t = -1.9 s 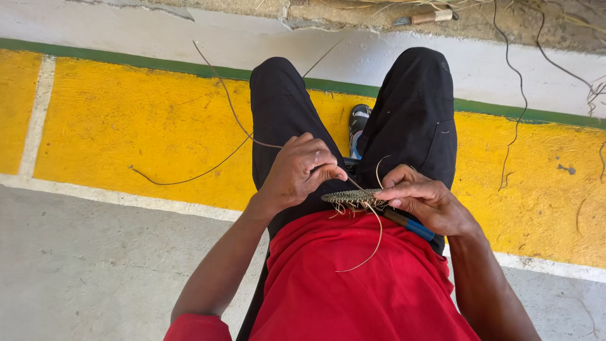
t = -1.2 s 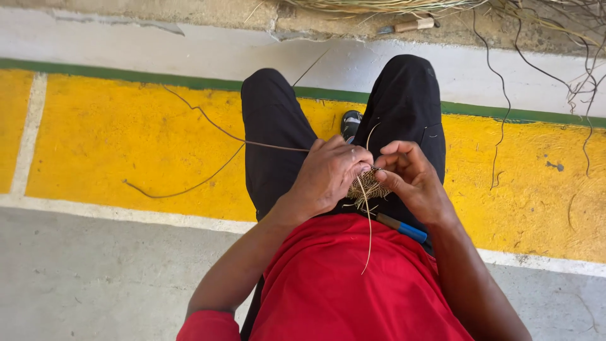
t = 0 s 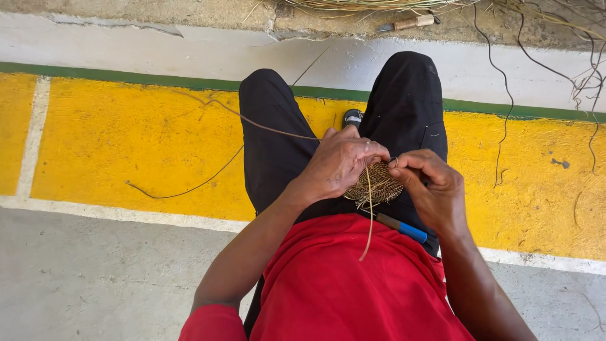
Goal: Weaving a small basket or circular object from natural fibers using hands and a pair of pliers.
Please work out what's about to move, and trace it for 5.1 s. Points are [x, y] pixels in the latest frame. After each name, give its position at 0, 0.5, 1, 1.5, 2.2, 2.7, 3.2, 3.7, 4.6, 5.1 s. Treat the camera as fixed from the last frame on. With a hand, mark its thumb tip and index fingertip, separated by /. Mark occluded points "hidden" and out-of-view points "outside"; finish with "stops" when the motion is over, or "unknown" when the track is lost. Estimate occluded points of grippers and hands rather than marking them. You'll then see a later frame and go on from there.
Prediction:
left hand: [368, 162]/[386, 159] [367, 162]/[387, 158] [375, 160]/[386, 158] [372, 162]/[384, 158] [370, 167]/[384, 168] [380, 166]/[375, 165] [381, 163]/[385, 162] [371, 163]/[387, 161] [377, 170]/[385, 170] [380, 169]/[371, 165]
right hand: [394, 172]/[395, 165] [388, 174]/[394, 167] [387, 172]/[393, 168] [384, 171]/[395, 165] [415, 124]/[413, 124] [397, 146]/[394, 164] [395, 179]/[395, 169] [391, 174]/[398, 169] [394, 146]/[390, 147] [388, 152]/[390, 167]

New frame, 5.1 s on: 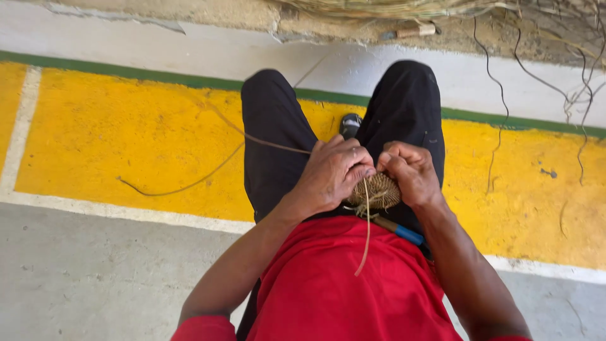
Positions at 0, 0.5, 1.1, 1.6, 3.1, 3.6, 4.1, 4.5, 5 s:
small round woven fiber disc: [371, 190] [371, 192] [370, 190] [371, 190] [364, 198] [365, 194] [361, 191] [356, 189] [360, 193]
left hand: [375, 173]/[367, 169] [367, 171]/[379, 169] [369, 173]/[383, 170] [379, 173]/[388, 170] [368, 180]/[364, 180] [368, 170]/[363, 168] [351, 175]/[375, 166] [357, 177]/[358, 165] [369, 178]/[379, 173]
right hand: [384, 156]/[384, 171] [394, 181]/[385, 174] [393, 181]/[396, 178] [389, 179]/[396, 178] [375, 181]/[372, 183] [376, 170]/[373, 171] [376, 180]/[371, 172] [371, 181]/[365, 171] [368, 178]/[369, 173]

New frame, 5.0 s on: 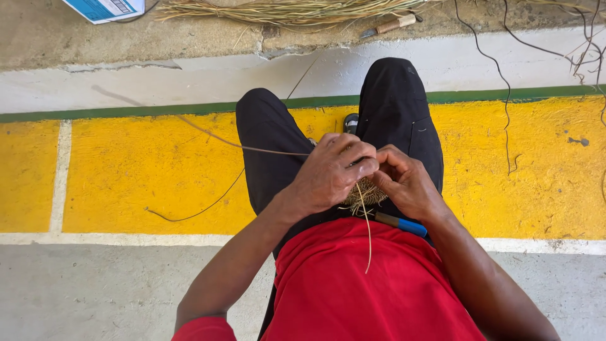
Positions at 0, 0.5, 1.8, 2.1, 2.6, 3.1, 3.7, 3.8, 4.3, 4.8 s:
small round woven fiber disc: [361, 189] [352, 199] [345, 202] [341, 201] [348, 203] [356, 201] [355, 183] [356, 176] [361, 185] [362, 188]
blue-handled awl: [400, 224] [400, 224] [400, 224] [400, 224] [400, 224] [400, 224] [400, 224] [401, 222] [407, 215] [385, 220]
left hand: [366, 174]/[374, 167] [336, 203]/[333, 188] [343, 216]/[336, 209] [328, 208]/[319, 198] [336, 200]/[325, 196] [350, 195]/[349, 189] [350, 172]/[352, 169] [342, 155]/[341, 156] [353, 165]/[352, 164] [357, 177]/[355, 171]
right hand: [368, 173]/[369, 168] [375, 205]/[370, 192] [368, 218]/[371, 209] [374, 218]/[364, 208] [381, 214]/[364, 200] [377, 200]/[363, 181] [372, 182]/[371, 180] [367, 213]/[364, 211] [404, 225]/[408, 212] [379, 209]/[377, 192]

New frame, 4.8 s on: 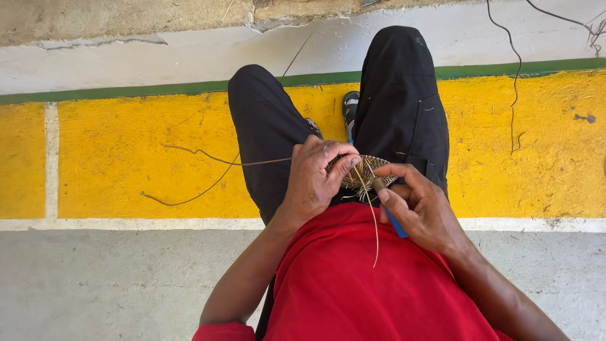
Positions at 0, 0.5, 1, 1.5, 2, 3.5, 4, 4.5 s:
blue-handled awl: [388, 206] [396, 215] [392, 206] [392, 200] [379, 216] [382, 191] stops
left hand: [359, 160]/[357, 154] [365, 183]/[367, 180] [360, 179]/[365, 171] [358, 162]/[357, 157] [364, 161]/[358, 160] [362, 148]/[363, 152] stops
right hand: [382, 194]/[379, 176] [384, 222]/[389, 194] [380, 213]/[381, 186] [383, 212]/[381, 180] [377, 221]/[386, 210] [421, 25]/[417, 26] [425, 8]/[427, 8] [417, 12]/[417, 4]

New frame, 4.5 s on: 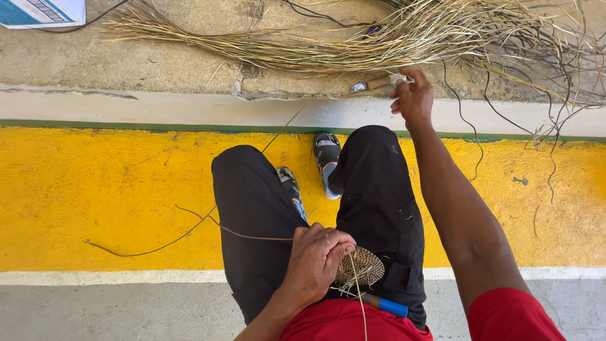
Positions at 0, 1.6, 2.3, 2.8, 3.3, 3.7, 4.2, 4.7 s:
small round woven fiber disc: [355, 266] [357, 267] [357, 258] [357, 255] [354, 251] [355, 265] [357, 262] [353, 258]
long pale fiber strand: hidden hidden [341, 211] [410, 173] [380, 153] [400, 217] [395, 197] [376, 220]
left hand: [354, 245]/[353, 246] [356, 242]/[362, 232] [362, 226]/[359, 221] [368, 223]/[362, 222] [365, 219]/[352, 215] [364, 242]/[364, 232] [367, 242]/[367, 231] [355, 234]/[354, 227]
right hand: [401, 80]/[401, 71] [594, 126]/[588, 130] [362, 241]/[360, 220] outside unknown

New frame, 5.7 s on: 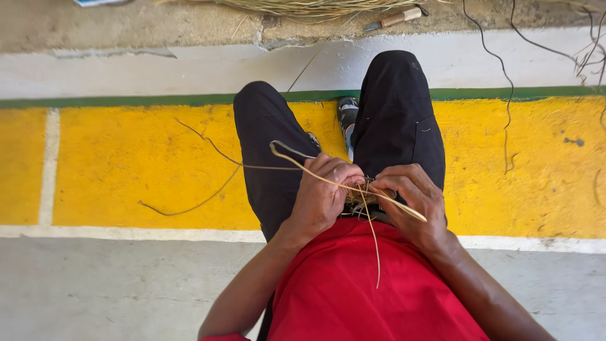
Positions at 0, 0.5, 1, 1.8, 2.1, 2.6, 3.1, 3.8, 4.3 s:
small round woven fiber disc: [363, 192] [372, 196] [363, 198] [363, 199] [362, 195] [355, 193] [359, 191] [359, 206] [342, 203]
long pale fiber strand: [355, 189] [333, 304] [321, 292] [359, 172] [364, 175] [369, 217] [375, 211] [372, 248] [367, 259]
left hand: [354, 180]/[360, 176] [363, 200]/[355, 189] [356, 198]/[350, 192] [354, 191]/[353, 185] [359, 189]/[359, 179] [361, 190]/[360, 177] [366, 189]/[366, 172] [345, 214]/[345, 199] [341, 218]/[318, 221]
right hand: [374, 190]/[380, 184] [374, 191]/[367, 181] [354, 179]/[352, 183] [446, 11]/[444, 30] [405, 147]/[423, 135] [371, 203]/[379, 195] [370, 197]/[376, 192] [377, 220]/[379, 208] [373, 224]/[377, 215]

